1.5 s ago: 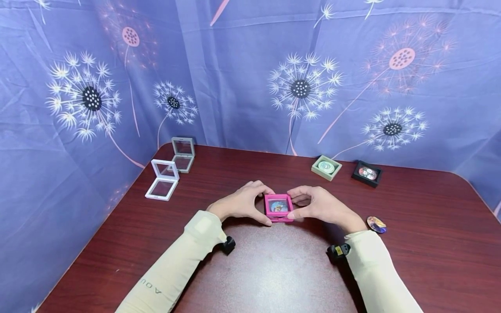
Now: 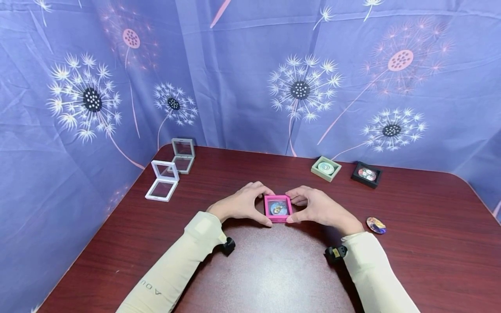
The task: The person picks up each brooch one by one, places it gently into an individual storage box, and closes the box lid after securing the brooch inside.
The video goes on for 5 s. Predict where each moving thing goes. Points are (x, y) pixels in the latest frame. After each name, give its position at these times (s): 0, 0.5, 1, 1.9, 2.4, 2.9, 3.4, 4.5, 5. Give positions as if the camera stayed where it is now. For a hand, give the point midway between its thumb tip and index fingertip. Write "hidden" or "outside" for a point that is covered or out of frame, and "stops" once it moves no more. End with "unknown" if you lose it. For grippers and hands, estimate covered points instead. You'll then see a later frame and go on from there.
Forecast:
pink storage box with brooch: (278, 209) (278, 209) (278, 209) (278, 209) (278, 209) (279, 208) (282, 202) (282, 191) (283, 188)
left hand: (276, 211) (276, 212) (275, 212) (275, 212) (275, 212) (275, 209) (269, 201) (242, 187) (218, 167)
right hand: (289, 208) (289, 208) (289, 208) (289, 209) (288, 209) (290, 208) (292, 203) (294, 193) (294, 190)

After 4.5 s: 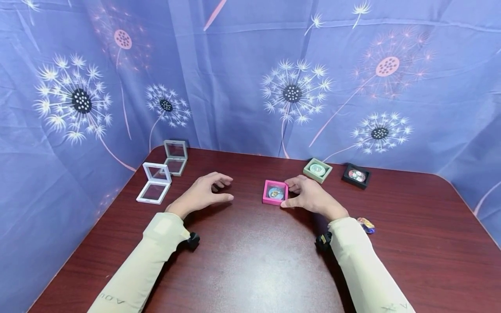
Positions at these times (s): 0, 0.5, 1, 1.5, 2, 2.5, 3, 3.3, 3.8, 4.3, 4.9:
pink storage box with brooch: (275, 192) (276, 189) (276, 187) (277, 186) (278, 184) (279, 182) (279, 181) (280, 180) (279, 178) (280, 175) (280, 174)
white hinged storage box: (155, 183) (155, 183) (155, 183) (155, 183) (156, 183) (155, 183) (156, 183) (156, 183) (163, 186) (175, 188) (186, 189)
left hand: (235, 189) (211, 169) (172, 146) (142, 149) (151, 167) (152, 173) (151, 173) (151, 173) (159, 174) (172, 176) (182, 177)
right hand: (286, 194) (287, 191) (287, 189) (287, 187) (289, 186) (289, 185) (290, 184) (290, 183) (290, 181) (290, 177) (291, 176)

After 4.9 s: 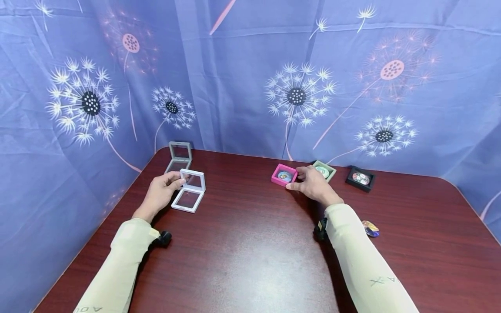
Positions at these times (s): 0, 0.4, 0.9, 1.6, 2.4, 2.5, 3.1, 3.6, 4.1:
white hinged storage box: (191, 190) (197, 192) (205, 194) (216, 197) (217, 197) (218, 198) (223, 199) (227, 200) (234, 201)
left hand: (187, 178) (192, 180) (202, 183) (213, 186) (214, 186) (215, 186) (219, 187) (224, 189) (230, 191)
right hand: (295, 178) (295, 178) (295, 176) (295, 176) (303, 183) (305, 183) (318, 188) (326, 194) (339, 195)

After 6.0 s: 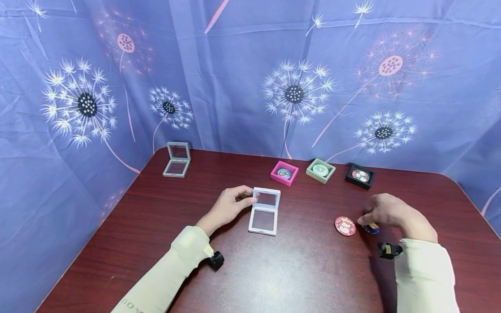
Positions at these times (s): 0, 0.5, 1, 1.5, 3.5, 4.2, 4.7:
white hinged storage box: (265, 210) (270, 211) (274, 212) stops
left hand: (259, 198) (264, 199) (269, 200) (269, 205) (269, 218) stops

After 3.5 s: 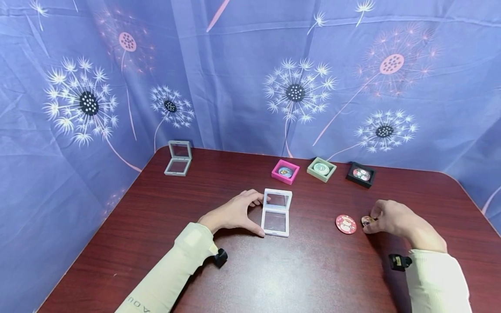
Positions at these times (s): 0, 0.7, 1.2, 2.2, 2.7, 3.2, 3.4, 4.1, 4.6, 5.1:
round orange and blue brooch: hidden (369, 221) (369, 220) (359, 210) (342, 209) (330, 210) (325, 211) (312, 212) (302, 213) (295, 216)

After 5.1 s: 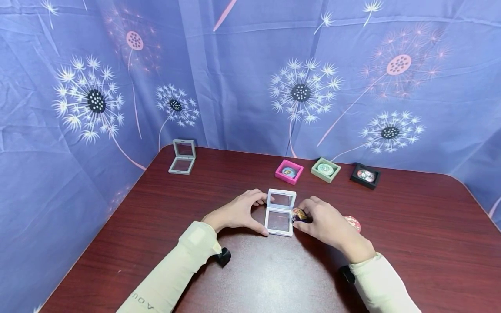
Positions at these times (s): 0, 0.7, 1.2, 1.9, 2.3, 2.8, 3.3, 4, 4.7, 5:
round orange and blue brooch: (299, 216) (292, 218) (287, 219) (283, 218) stops
right hand: (299, 218) (292, 220) (289, 221) (285, 221) (284, 220) stops

